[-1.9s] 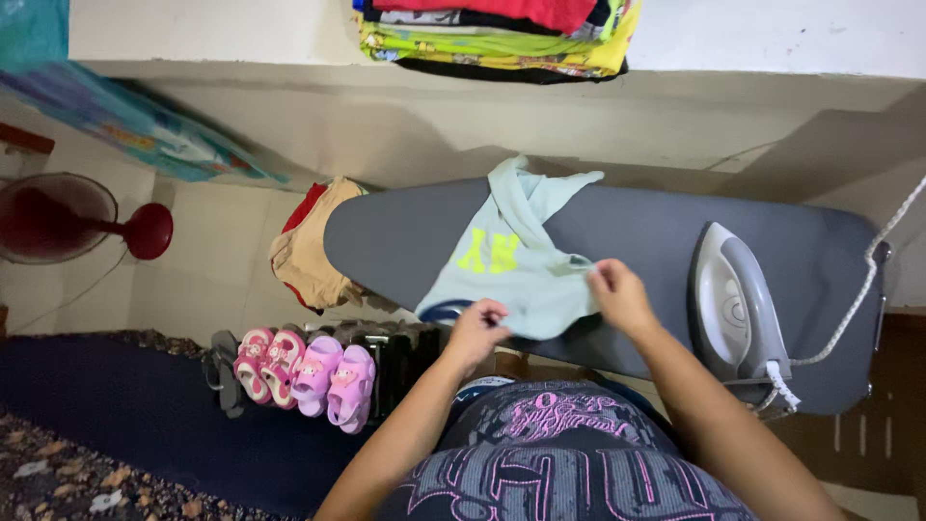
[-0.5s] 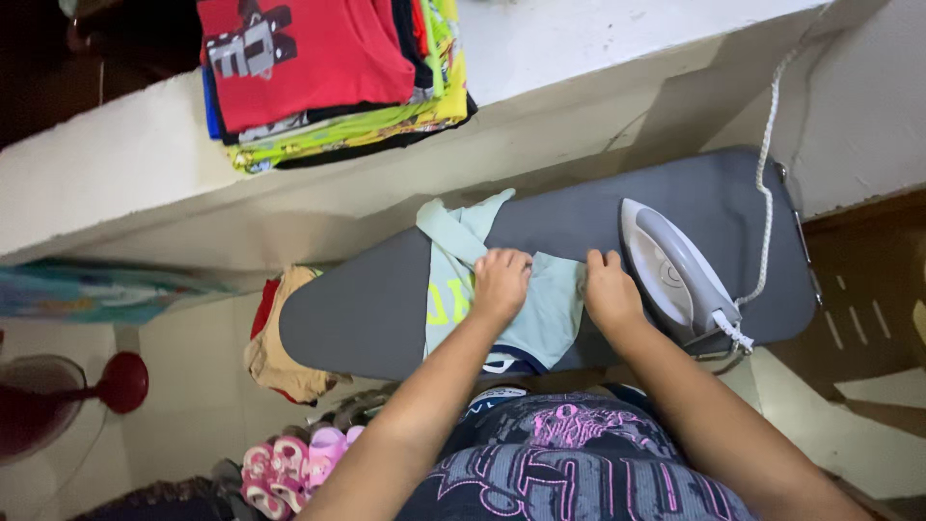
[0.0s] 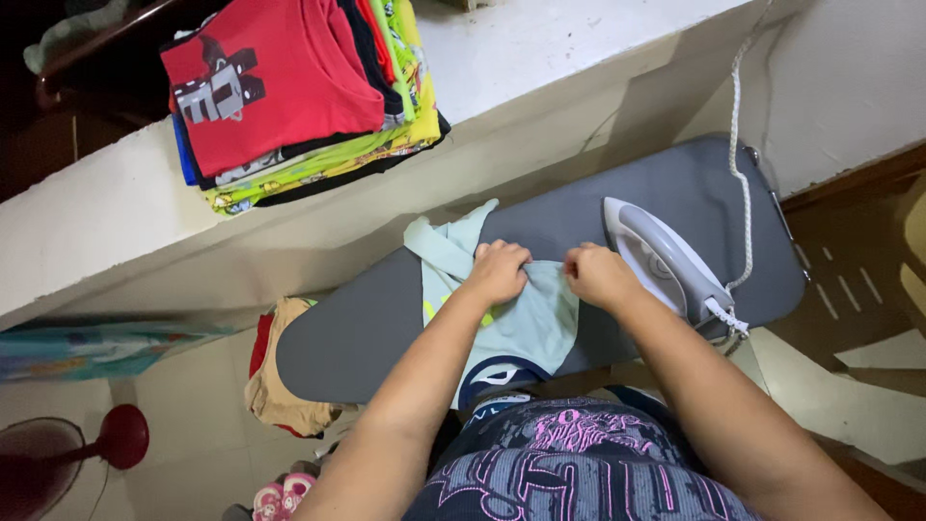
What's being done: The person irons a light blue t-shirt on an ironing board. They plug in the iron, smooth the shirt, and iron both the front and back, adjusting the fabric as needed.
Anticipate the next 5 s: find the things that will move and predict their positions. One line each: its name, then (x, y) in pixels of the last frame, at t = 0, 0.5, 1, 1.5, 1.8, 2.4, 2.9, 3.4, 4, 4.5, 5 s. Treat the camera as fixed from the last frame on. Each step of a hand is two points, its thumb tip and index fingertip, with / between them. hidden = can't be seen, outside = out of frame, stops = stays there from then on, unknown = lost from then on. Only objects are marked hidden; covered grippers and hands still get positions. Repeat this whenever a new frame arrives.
grey and white clothes iron: (666, 265) (666, 265) (666, 265) (655, 267) (650, 277) (571, 295) (568, 302) (549, 283) (583, 331) (569, 322) (563, 292)
left hand: (522, 275)/(528, 264) (528, 268)/(526, 261) (550, 300)/(552, 286) (573, 307)/(562, 262) (515, 276)/(509, 251) (489, 299)/(482, 298) stops
right hand: (574, 274)/(572, 271) (581, 271)/(571, 261) (577, 267)/(570, 259) (635, 264)/(638, 239) (644, 273)/(663, 257) (557, 304)/(571, 287) (557, 310)/(570, 295) (538, 295)/(549, 274) (577, 341)/(593, 324) (565, 329)/(579, 314) (556, 297)/(574, 280)

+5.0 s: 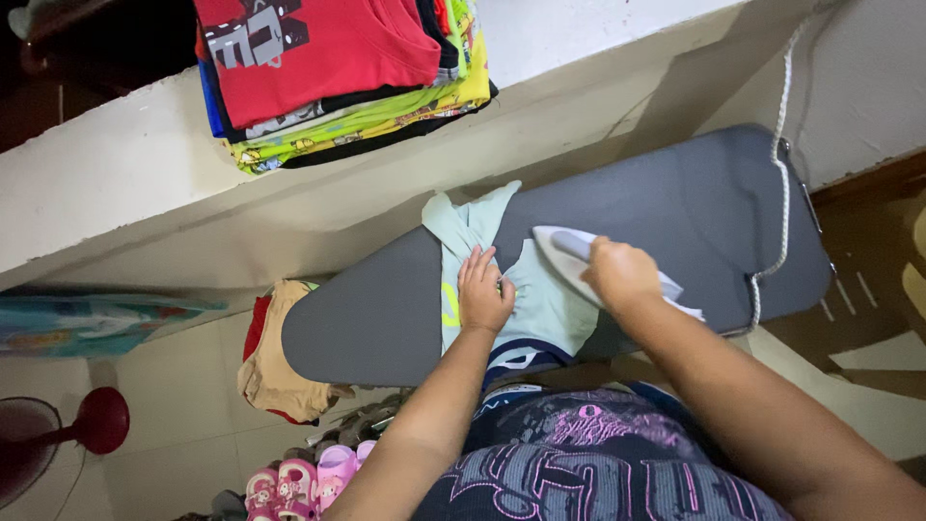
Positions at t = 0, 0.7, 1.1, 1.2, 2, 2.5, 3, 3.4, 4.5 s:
light blue NYC t-shirt: (506, 287) (509, 281) (498, 283) (491, 281) (502, 308) (508, 299) (505, 290) (510, 295) (499, 295)
grey and white clothes iron: (593, 268) (691, 241) (691, 241) (691, 241) (691, 241) (691, 241) (691, 241) (681, 236) (562, 317)
left hand: (504, 279)/(498, 279) (565, 370)/(554, 335) (528, 342)/(523, 331) (483, 329)/(477, 330) (467, 293)/(469, 269) (483, 266)/(476, 233) (548, 276)/(532, 234) (570, 284)/(569, 243) (512, 316)/(508, 303)
right hand: (581, 275)/(601, 259) (604, 249)/(597, 241) (588, 254)/(584, 249) (575, 265)/(574, 262) (570, 279)/(574, 264) (558, 284)/(565, 252) (565, 277)/(574, 250) (672, 243)/(692, 205) (556, 321)/(548, 278)

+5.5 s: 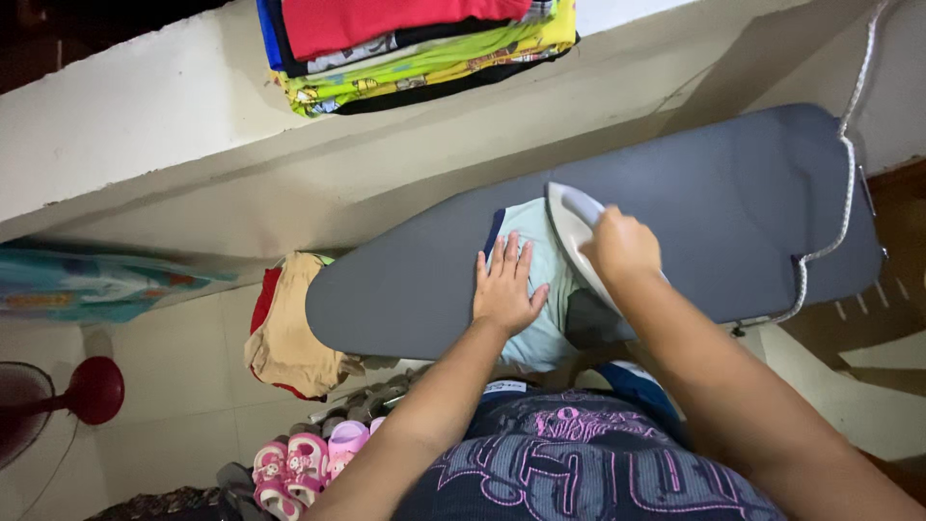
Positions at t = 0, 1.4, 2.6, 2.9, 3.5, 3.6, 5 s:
light blue NYC t-shirt: (535, 278) (542, 279) (568, 286) (535, 246) (504, 190) (534, 200) (512, 209)
grey and white clothes iron: (593, 243) (607, 222) (779, 213) stops
left hand: (544, 290)/(525, 243) (544, 290)/(525, 243) (572, 286)/(588, 254) (480, 280)/(452, 231) (364, 260)/(337, 252) (362, 267)/(342, 252) (404, 218)/(407, 211)
right hand: (582, 246)/(606, 231) (591, 224)/(620, 203) (589, 300)/(578, 269) (623, 310)/(595, 309) (740, 166)/(733, 170) (671, 271)/(656, 266) (639, 100)/(642, 95)

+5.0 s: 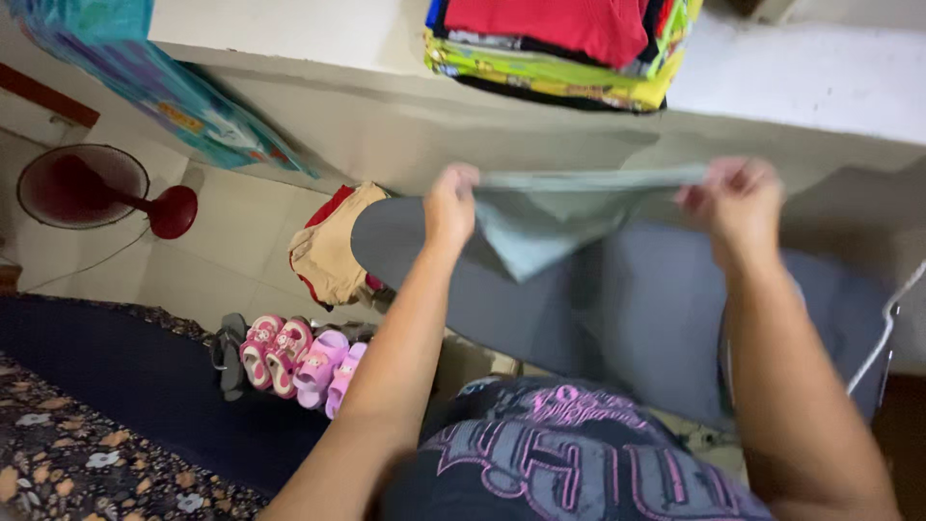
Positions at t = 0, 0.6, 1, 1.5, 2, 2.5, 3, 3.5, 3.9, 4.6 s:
light blue NYC t-shirt: (557, 210) (571, 269) (588, 265) (583, 254) (607, 231) (577, 295) (579, 286) (585, 285) (580, 289) (580, 293)
left hand: (466, 177)/(471, 173) (536, 347)/(540, 338) (551, 261)/(526, 244) (487, 214)/(496, 204) (470, 243)/(468, 214) (466, 353)/(469, 338) (462, 325)/(439, 308) (455, 320)/(452, 303) (460, 324)/(453, 307) (452, 313)/(449, 301)
right hand: (704, 167)/(708, 165) (635, 332)/(613, 352) (615, 330)/(646, 312) (686, 321)/(689, 294) (714, 324)/(725, 281) (676, 403)/(663, 373) (647, 398)/(661, 396) (671, 398)/(689, 386) (671, 405)/(688, 401) (682, 407)/(695, 404)

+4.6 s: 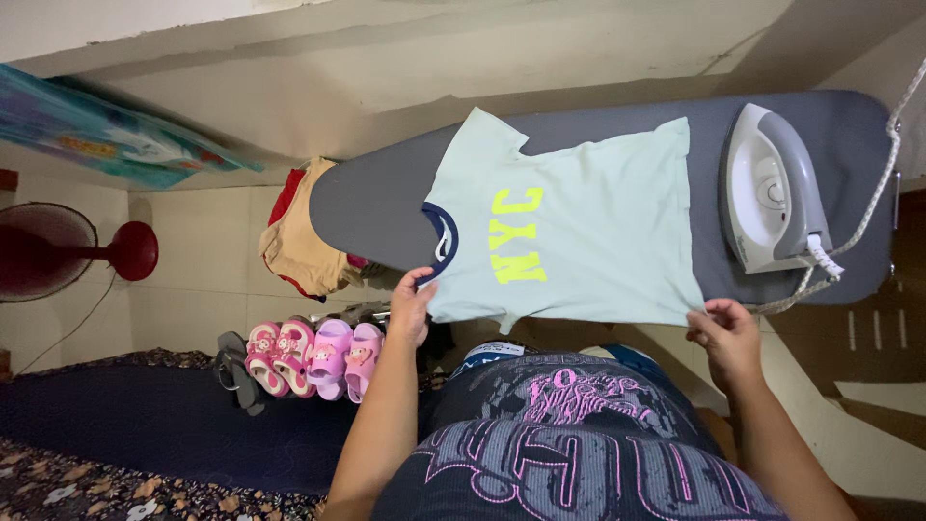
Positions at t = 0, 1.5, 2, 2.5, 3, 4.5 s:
light blue NYC t-shirt: (564, 229) (556, 226) (553, 230) (566, 224) (564, 226) (535, 219)
left hand: (438, 286)/(432, 274) (444, 181)/(444, 137) (432, 214)/(416, 208) (464, 170)/(426, 146) (500, 139)/(503, 133) (642, 201)/(644, 145)
right hand: (693, 316)/(705, 309) (674, 138)/(676, 125) (515, 234)/(507, 198) (561, 210)/(569, 172) (666, 133)/(668, 129) (632, 294)/(648, 284)

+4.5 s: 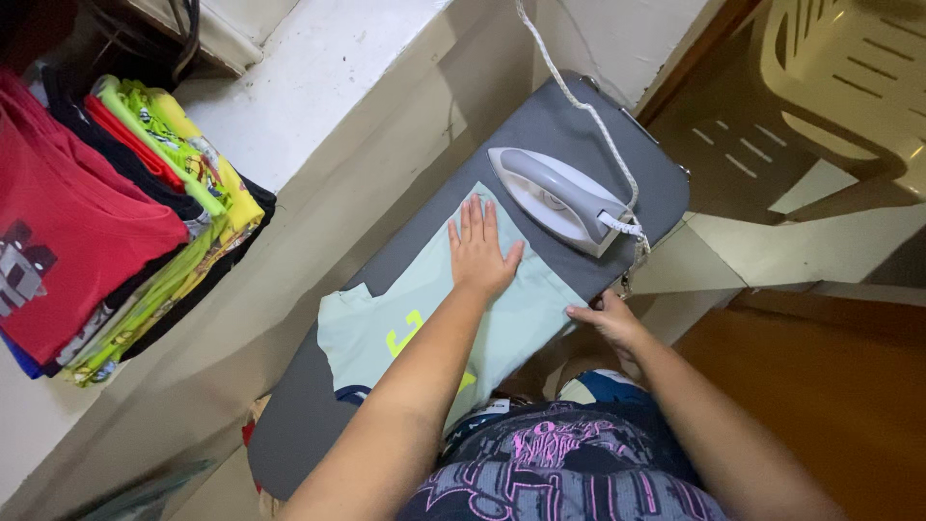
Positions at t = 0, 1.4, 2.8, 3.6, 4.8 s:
light blue NYC t-shirt: (451, 311) (470, 298) (479, 305) (481, 301) (468, 303)
grey and white clothes iron: (557, 200) (492, 298) (486, 242) (487, 238) (450, 272)
left hand: (516, 245)/(486, 203) (383, 339)/(358, 351) (390, 280)/(383, 269) (391, 282)/(383, 279) (443, 309)/(400, 291)
right hand: (570, 311)/(582, 287) (496, 311)/(497, 280) (490, 255)/(491, 230) (498, 250)/(497, 225) (454, 278)/(458, 253)

